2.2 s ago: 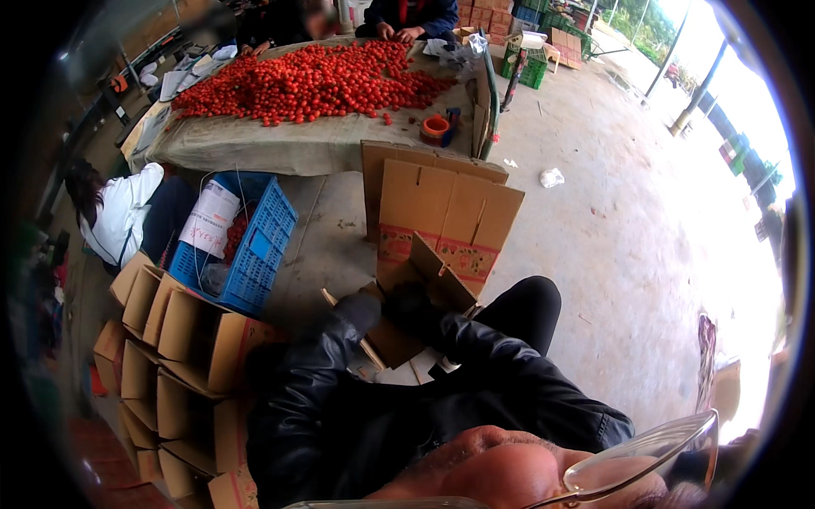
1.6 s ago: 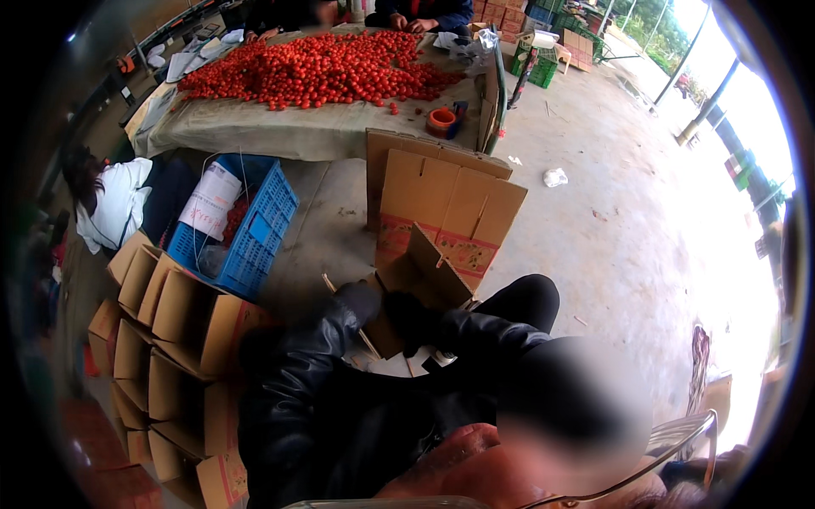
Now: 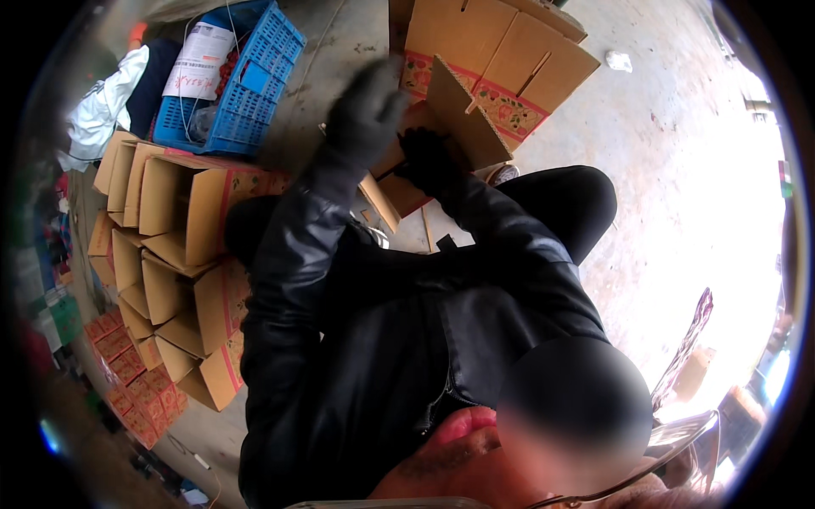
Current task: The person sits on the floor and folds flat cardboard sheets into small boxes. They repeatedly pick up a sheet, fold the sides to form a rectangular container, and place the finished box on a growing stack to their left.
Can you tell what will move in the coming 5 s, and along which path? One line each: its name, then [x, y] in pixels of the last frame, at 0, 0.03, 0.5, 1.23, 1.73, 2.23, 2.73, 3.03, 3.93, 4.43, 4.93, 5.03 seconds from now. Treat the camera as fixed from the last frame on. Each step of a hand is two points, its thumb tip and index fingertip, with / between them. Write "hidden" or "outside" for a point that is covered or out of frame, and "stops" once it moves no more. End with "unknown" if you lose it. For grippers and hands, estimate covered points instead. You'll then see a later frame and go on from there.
brown cardboard box with pink floral band: [436, 143] [433, 145] [423, 137] [429, 149] [420, 156] [415, 161] [418, 158] [415, 160] [409, 170] [410, 164] [391, 145] [393, 138]
left hand: [404, 104]/[395, 75] [378, 96]/[363, 65] [363, 170]/[347, 154] [387, 162]/[355, 139] [385, 162]/[354, 140] [391, 163]/[356, 137] [389, 161]/[358, 135] [392, 162]/[360, 137] [407, 189]/[389, 141] [421, 185]/[397, 143] [354, 151]/[347, 158] [363, 204]/[350, 200]
right hand: [397, 167]/[403, 140] [396, 167]/[404, 140] [368, 186]/[370, 157] [395, 168]/[403, 160] [453, 123]/[477, 83] [436, 139]/[436, 99] [432, 145]/[469, 107] [434, 146]/[460, 112] [431, 183]/[424, 125] [412, 189]/[411, 138] [427, 132]/[449, 124] [442, 178]/[455, 173]

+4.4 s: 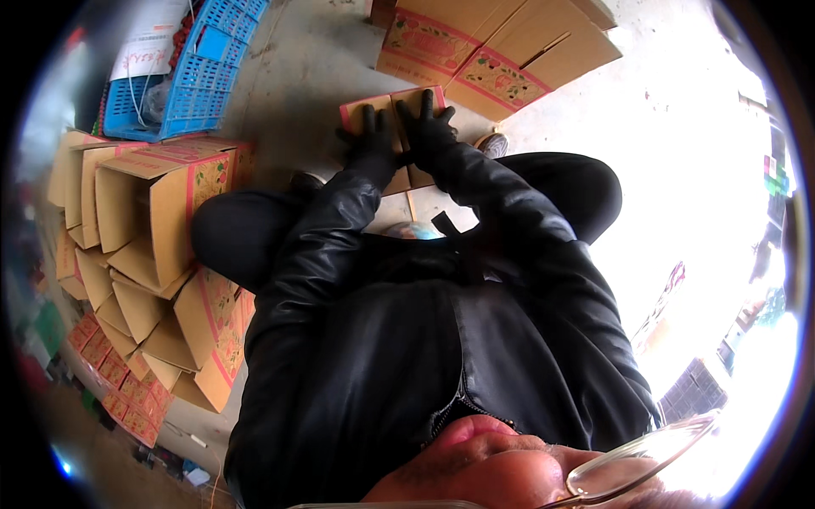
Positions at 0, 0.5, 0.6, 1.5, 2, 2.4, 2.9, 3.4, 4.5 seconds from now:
brown cardboard box with pink floral band: [397, 135] [381, 119] [382, 109] [414, 148] [422, 150] [427, 154] [425, 147] [393, 89] [68, 296]
left hand: [409, 157]/[382, 110] [339, 126]/[327, 131] [349, 184]/[332, 178] [369, 141]/[361, 140] [376, 138]/[369, 146] [385, 157]/[376, 154] [385, 137]/[370, 128] [401, 159]/[400, 157] [54, 309]/[39, 311]
right hand: [401, 162]/[400, 107] [426, 106]/[446, 94] [438, 155]/[450, 147] [422, 138]/[420, 126] [421, 139]/[419, 131] [428, 163]/[427, 150] [439, 162]/[436, 148] [411, 117]/[403, 100] [572, 55]/[573, 46]

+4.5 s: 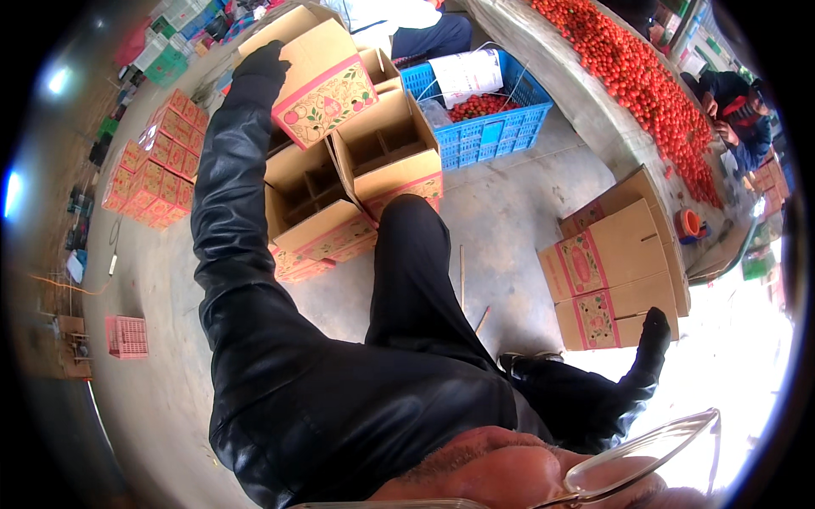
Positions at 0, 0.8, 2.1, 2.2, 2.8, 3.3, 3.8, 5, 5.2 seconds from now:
brown cardboard box with pink floral band: [609, 277] [619, 280] [575, 287] [564, 288] [554, 291] [541, 289] [539, 295] [535, 300] [537, 302]
left hand: [290, 62]/[283, 42] [373, 62]/[379, 41] [559, 238]/[563, 206] [552, 236]/[559, 205] [538, 234]/[542, 224] [543, 237]/[544, 220] [547, 235]/[552, 221] [541, 235]/[540, 229] [540, 237]/[540, 232]
right hand: [652, 324]/[656, 320] [649, 309]/[677, 298] [590, 313]/[589, 307] [597, 309]/[591, 311] [610, 270]/[612, 272] [557, 320]/[561, 314] [548, 272]/[555, 273] [520, 305]/[523, 305] [513, 314]/[517, 312]

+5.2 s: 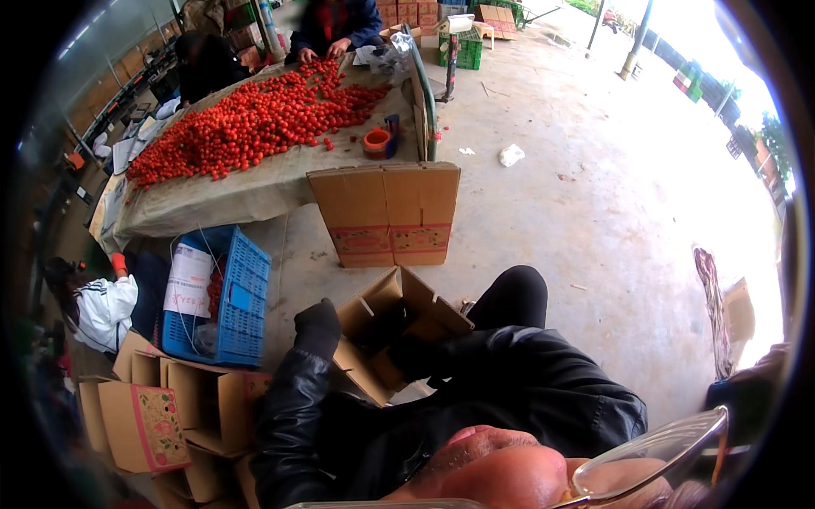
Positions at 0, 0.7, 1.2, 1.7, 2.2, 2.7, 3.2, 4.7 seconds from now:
left hand: [331, 316]/[327, 313] [375, 359]/[358, 345] [368, 348]/[346, 325] [371, 339]/[365, 342] [379, 309]/[374, 298] [345, 354]/[344, 349] [371, 345]/[361, 334] [380, 343]/[351, 332]
right hand: [391, 364]/[393, 357] [392, 361]/[392, 351] [393, 372]/[389, 360] [385, 363]/[372, 340] [385, 359]/[384, 342] [358, 349]/[358, 330] [384, 335]/[380, 336] [416, 287]/[418, 252]

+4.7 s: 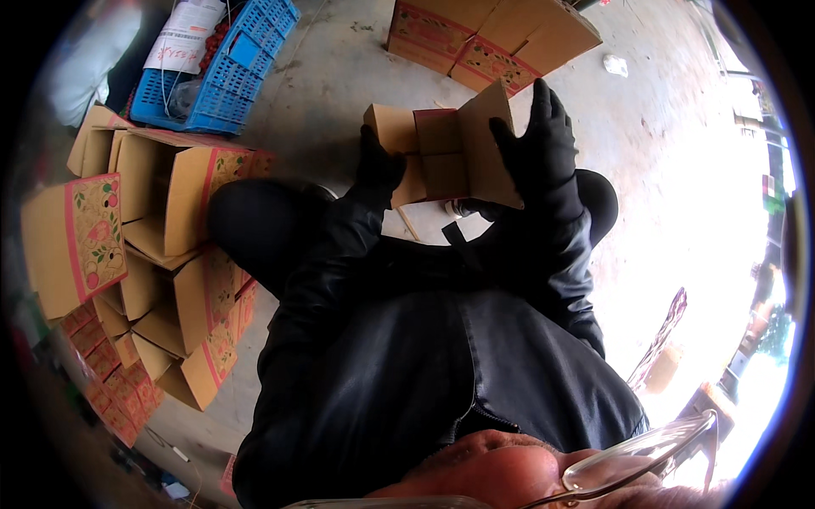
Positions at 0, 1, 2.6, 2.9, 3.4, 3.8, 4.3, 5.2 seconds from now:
brown cardboard box with pink floral band: [439, 150] [441, 150] [422, 158] [421, 159] [425, 159] [418, 160] [416, 122] [408, 123]
left hand: [397, 152]/[368, 125] [412, 150]/[381, 118] [408, 170]/[407, 128] [414, 175]/[407, 127] [411, 173]/[413, 127] [399, 131]/[363, 114] [395, 173]/[380, 158] [386, 167]/[375, 144]
right hand: [498, 121]/[527, 86] [467, 144]/[490, 117] [439, 152]/[448, 119] [448, 173]/[449, 109] [424, 173]/[431, 121] [430, 130]/[470, 110] [425, 166]/[449, 151] [437, 157]/[441, 146]

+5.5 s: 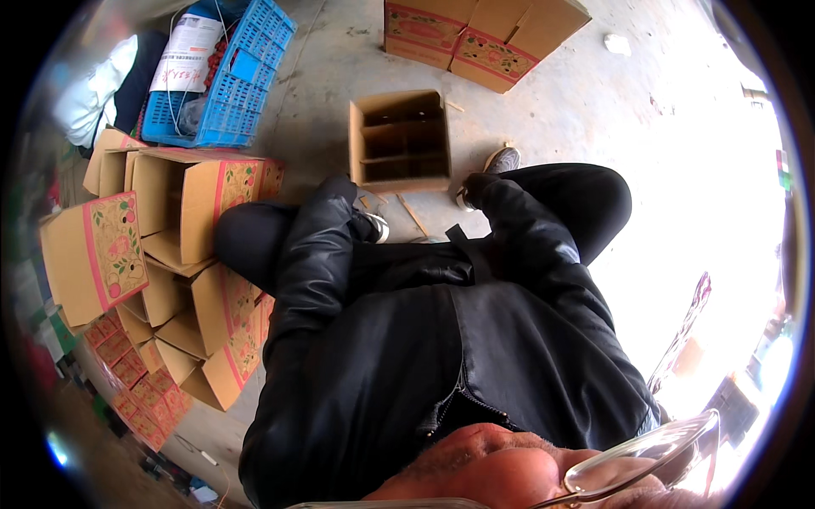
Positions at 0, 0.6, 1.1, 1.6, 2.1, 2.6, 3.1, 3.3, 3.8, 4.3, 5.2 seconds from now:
brown cardboard box with pink floral band: [400, 140] [424, 161] [433, 169] [438, 172] [440, 165] [415, 108] [40, 225] hidden [81, 404] [93, 390] [122, 361]
left hand: [360, 181]/[352, 165] [384, 160]/[370, 164] [388, 164]/[376, 170] [391, 168]/[381, 174] [405, 167]/[397, 149] [396, 152]/[401, 137] [91, 289]/[77, 271] unknown
right hand: [462, 176]/[463, 162] [424, 167]/[433, 153] [421, 183]/[424, 177] [424, 183]/[426, 177] [424, 171]/[425, 166] [408, 112]/[407, 107] [567, 12]/[563, 9] [548, 39]/[547, 44] [539, 63]/[543, 72] [541, 68]/[545, 75] [529, 22]/outside

